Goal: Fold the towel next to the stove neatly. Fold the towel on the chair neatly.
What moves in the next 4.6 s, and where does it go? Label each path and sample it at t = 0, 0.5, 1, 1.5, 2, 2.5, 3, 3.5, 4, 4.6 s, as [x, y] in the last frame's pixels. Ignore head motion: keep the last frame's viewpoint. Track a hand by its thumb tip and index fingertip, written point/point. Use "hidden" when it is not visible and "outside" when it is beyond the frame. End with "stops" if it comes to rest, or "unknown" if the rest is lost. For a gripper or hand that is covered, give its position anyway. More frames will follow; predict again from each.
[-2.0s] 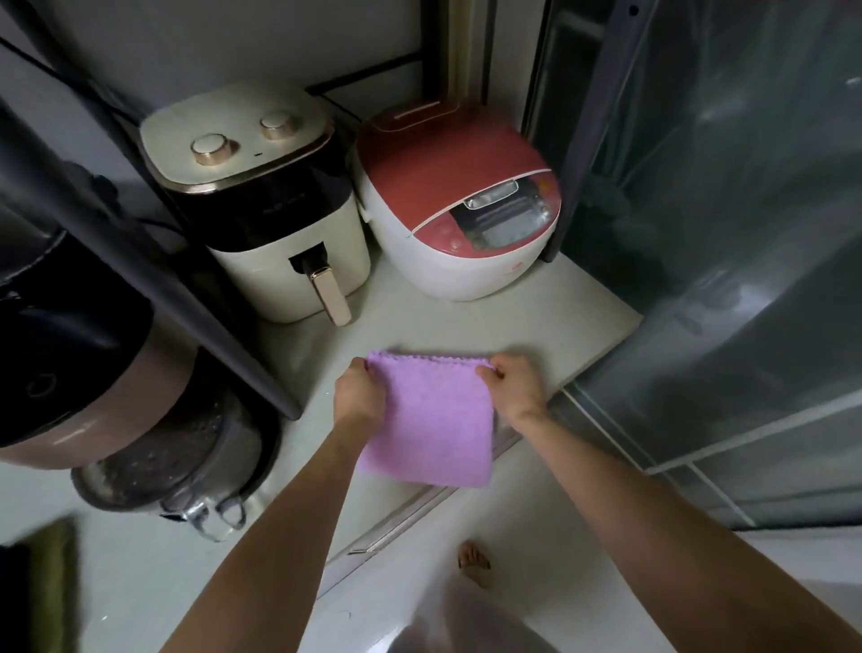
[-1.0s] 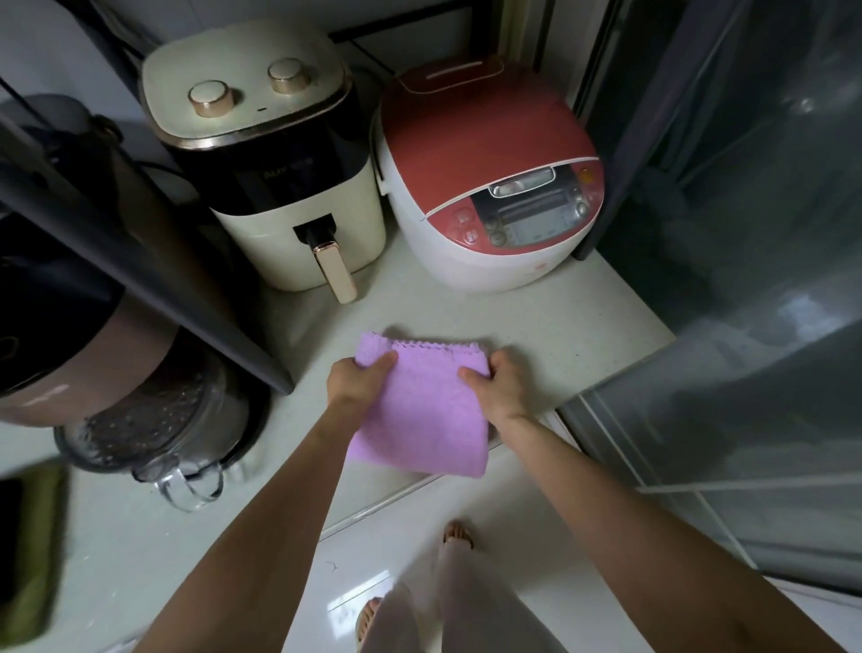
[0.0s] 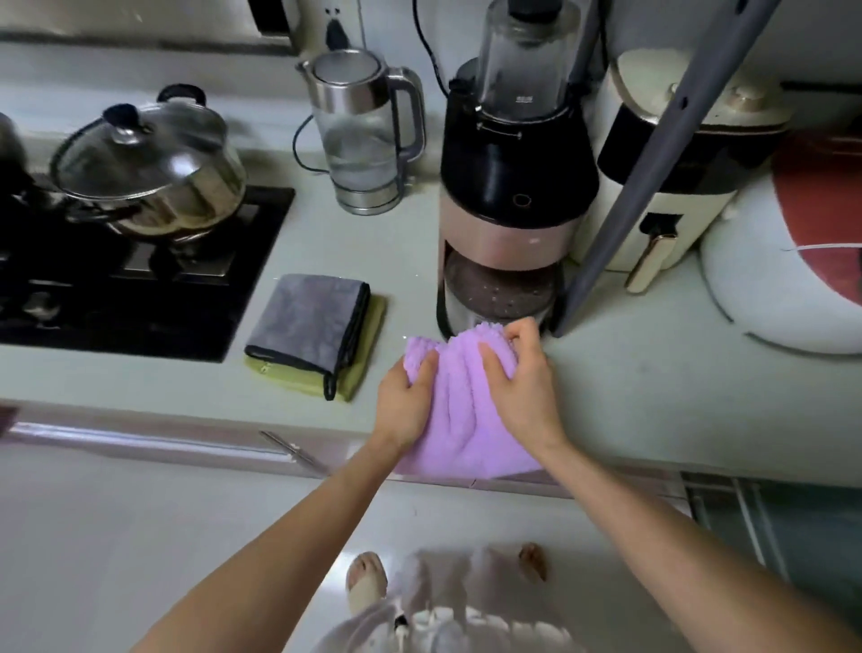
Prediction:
purple towel: [462, 404] [288, 317] [271, 298] [288, 313] [288, 313] hidden hidden hidden hidden hidden
left hand: [431, 352]/[445, 368] [253, 258]/[252, 278] [275, 264]/[280, 243] [303, 293]/[303, 265] [558, 556]/[561, 554] outside outside outside outside outside
right hand: [486, 345]/[499, 341] [356, 263]/[366, 271] [301, 277]/[314, 247] [323, 304]/[355, 287] [608, 612]/[590, 624] unknown

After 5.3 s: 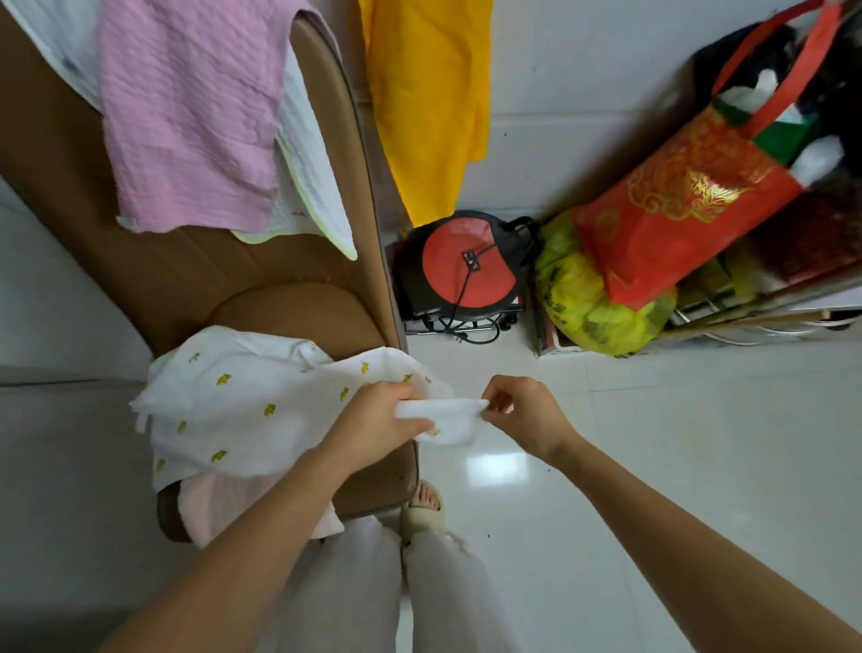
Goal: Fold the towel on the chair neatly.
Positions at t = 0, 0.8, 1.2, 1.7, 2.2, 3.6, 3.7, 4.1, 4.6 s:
white towel with yellow prints: [290, 401] [291, 398] [320, 381] [379, 393] [268, 402] [236, 383] [232, 378] [165, 400] [41, 332]
left hand: [431, 420]/[416, 424] [358, 394]/[344, 393] [402, 394]/[398, 391] [510, 438]/[497, 441] [311, 422]/[306, 437] [161, 442]/[163, 450] [155, 443]/[158, 448] [82, 404]/[85, 408] outside
right hand: [489, 413]/[486, 412] [433, 413]/[436, 418] [501, 355]/[497, 359] [576, 318]/[570, 327] [364, 305]/[357, 304] [235, 399]/[233, 391] [241, 391]/[236, 383] [234, 323]/[235, 312] [260, 249]/[249, 245]

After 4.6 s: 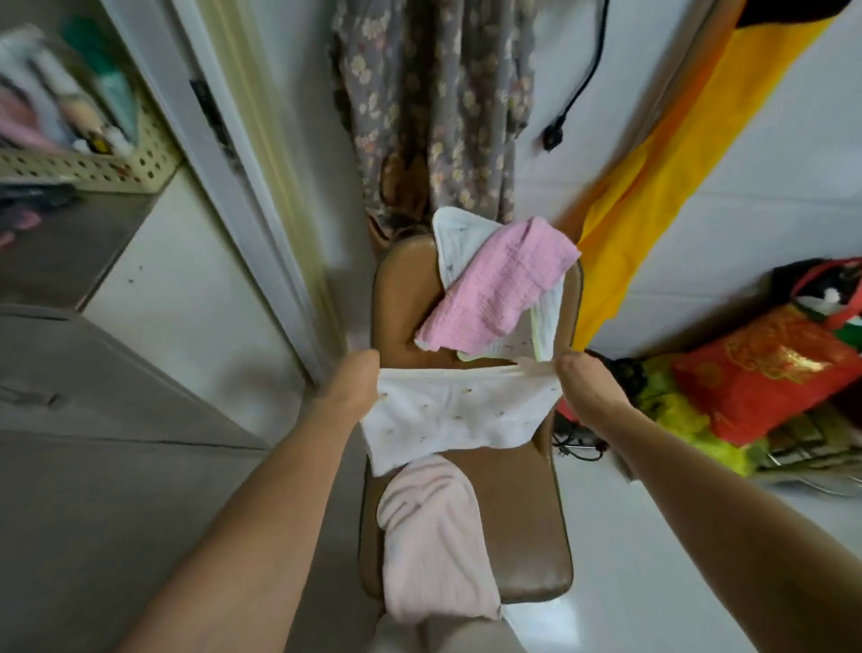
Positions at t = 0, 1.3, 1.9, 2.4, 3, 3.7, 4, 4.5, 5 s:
white towel with yellow prints: [458, 411] [568, 387] [565, 416] [539, 413] [533, 519] [475, 514] [468, 506] [466, 485] [470, 513]
left hand: [371, 375]/[369, 371] [491, 322]/[473, 306] [433, 376]/[433, 379] [399, 381]/[405, 386] [401, 522]/[395, 516] [394, 459]/[392, 459] [397, 447]/[396, 442] [405, 434]/[403, 432] [425, 572]/[431, 560]
right hand: [580, 380]/[560, 375] [660, 308]/[666, 313] [716, 337]/[693, 334] [680, 371]/[681, 374] [647, 514]/[645, 490] [541, 438]/[540, 437] [522, 426]/[512, 423] [523, 426]/[513, 416] [563, 534]/[546, 525]

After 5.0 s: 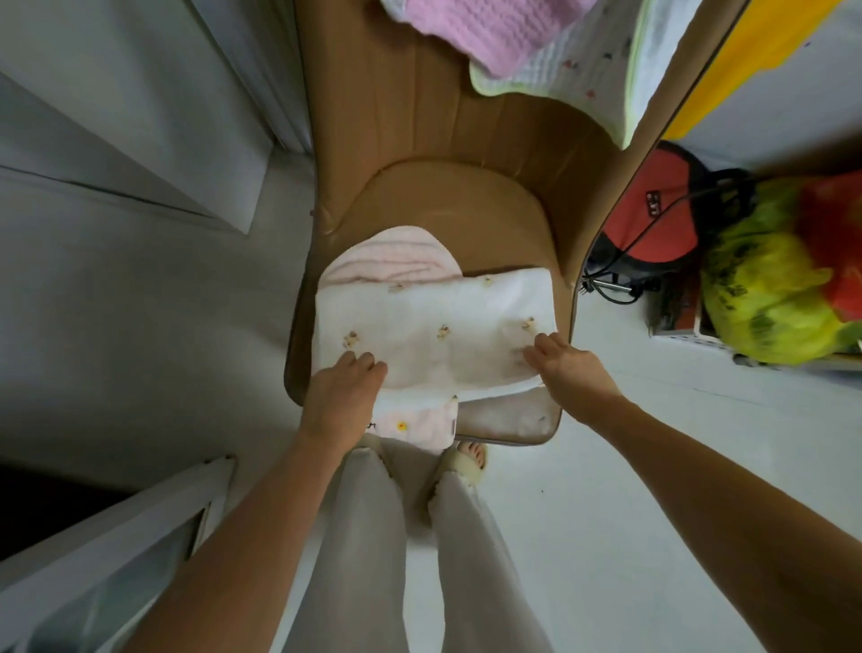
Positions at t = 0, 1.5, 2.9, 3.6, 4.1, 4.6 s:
white towel with yellow prints: [438, 337] [442, 343] [425, 344] [410, 299] [417, 303] [478, 306]
left hand: [360, 398]/[370, 385] [432, 344]/[413, 301] [349, 315]/[346, 313] [323, 253]/[324, 260] [335, 253]/[333, 267] [477, 271]/[466, 251]
right hand: [562, 386]/[543, 370] [468, 323]/[477, 285] [427, 330]/[433, 293] [421, 275]/[422, 240] [420, 335]/[425, 298] [526, 285]/[544, 281]

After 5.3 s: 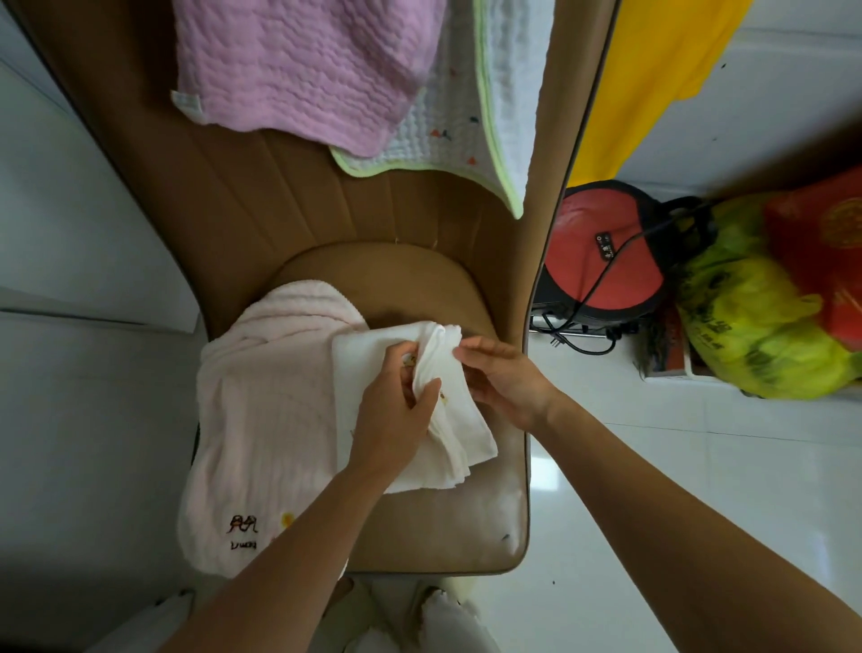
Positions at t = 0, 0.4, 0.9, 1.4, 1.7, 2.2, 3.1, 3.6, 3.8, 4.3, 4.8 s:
white towel with yellow prints: [420, 404] [416, 412] [398, 439] hidden hidden hidden hidden outside outside [327, 521] [432, 393]
left hand: [438, 373]/[417, 345] [426, 382]/[400, 341] [319, 463]/[334, 421] unknown
right hand: [453, 353]/[450, 353] [436, 365]/[445, 367] [428, 423]/[417, 406] unknown

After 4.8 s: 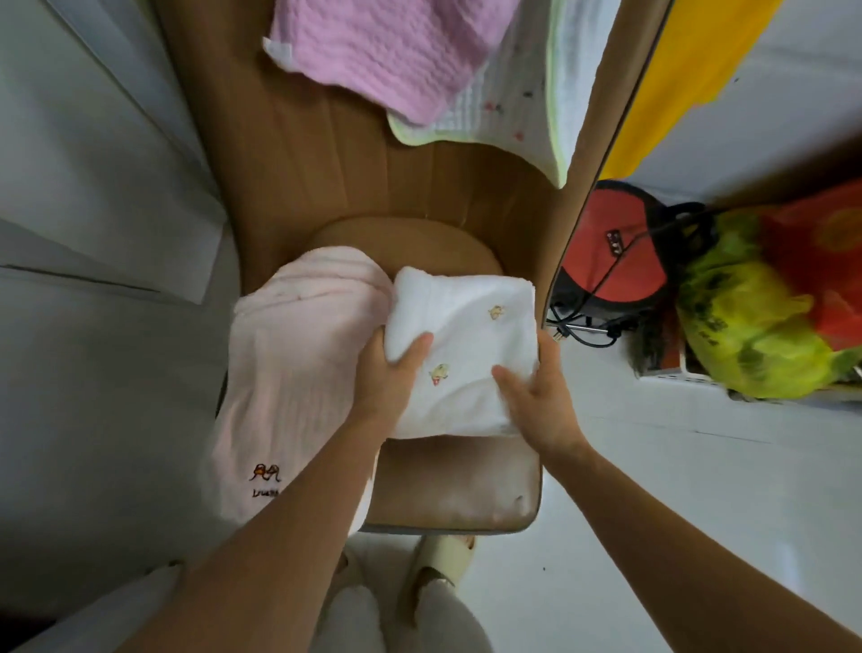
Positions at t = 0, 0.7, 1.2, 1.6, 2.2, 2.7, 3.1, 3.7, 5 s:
white towel with yellow prints: [462, 354] [450, 372] [445, 315] [444, 279] stops
pale pink embroidered towel: [299, 384] [299, 384] [299, 384] [299, 384] [278, 362] [303, 468] [372, 366] [402, 423] [512, 467]
left hand: [429, 331]/[407, 322] [438, 349]/[427, 312] [346, 346]/[346, 342] [348, 397]/[335, 396] [190, 426]/[201, 416] [63, 454]/[76, 439] [129, 369]/[180, 347] [352, 455]/[364, 430] [627, 389]/[637, 384]
right hand: [498, 369]/[522, 325] [456, 361]/[468, 320] [450, 381]/[421, 329] [422, 351]/[399, 305] [312, 385]/[297, 364] [285, 400]/[318, 399] [607, 421]/[548, 385] [535, 526]/[498, 483] [646, 470]/[648, 479]

